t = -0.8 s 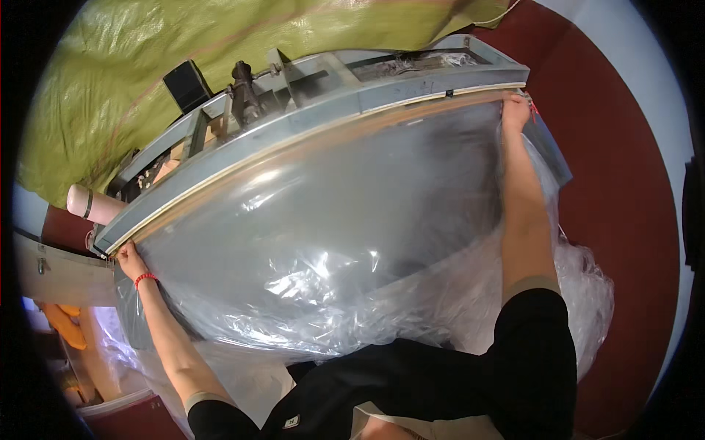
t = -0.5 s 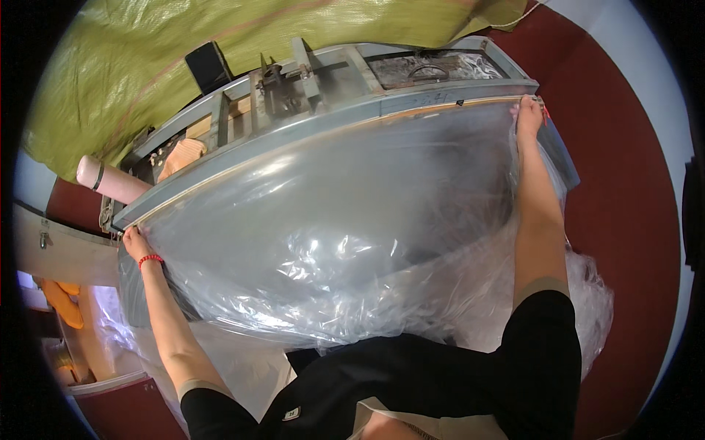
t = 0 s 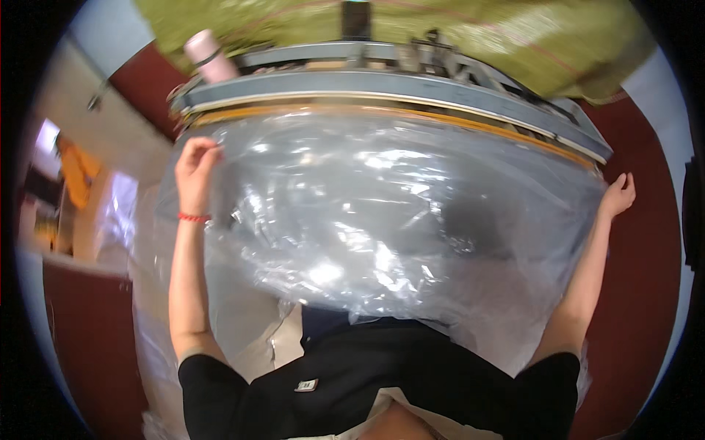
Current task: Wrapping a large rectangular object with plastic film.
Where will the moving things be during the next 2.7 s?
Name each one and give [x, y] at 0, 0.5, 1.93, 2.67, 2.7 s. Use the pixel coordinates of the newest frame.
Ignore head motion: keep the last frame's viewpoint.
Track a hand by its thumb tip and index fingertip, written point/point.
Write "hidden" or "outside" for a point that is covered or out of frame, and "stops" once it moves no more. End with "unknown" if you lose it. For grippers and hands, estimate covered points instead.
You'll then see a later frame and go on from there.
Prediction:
clear plastic film sheet: [374, 225] [327, 264] [410, 282] [466, 258] [467, 260]
left hand: [215, 149]/[215, 147] [197, 215]/[195, 203] [160, 244]/[159, 241] [239, 121]/[234, 115] [277, 116]/[276, 110]
right hand: [624, 173]/[630, 173] [257, 191]/[265, 198] [614, 226]/[614, 230] [603, 219]/[604, 224] [603, 220]/[604, 224]

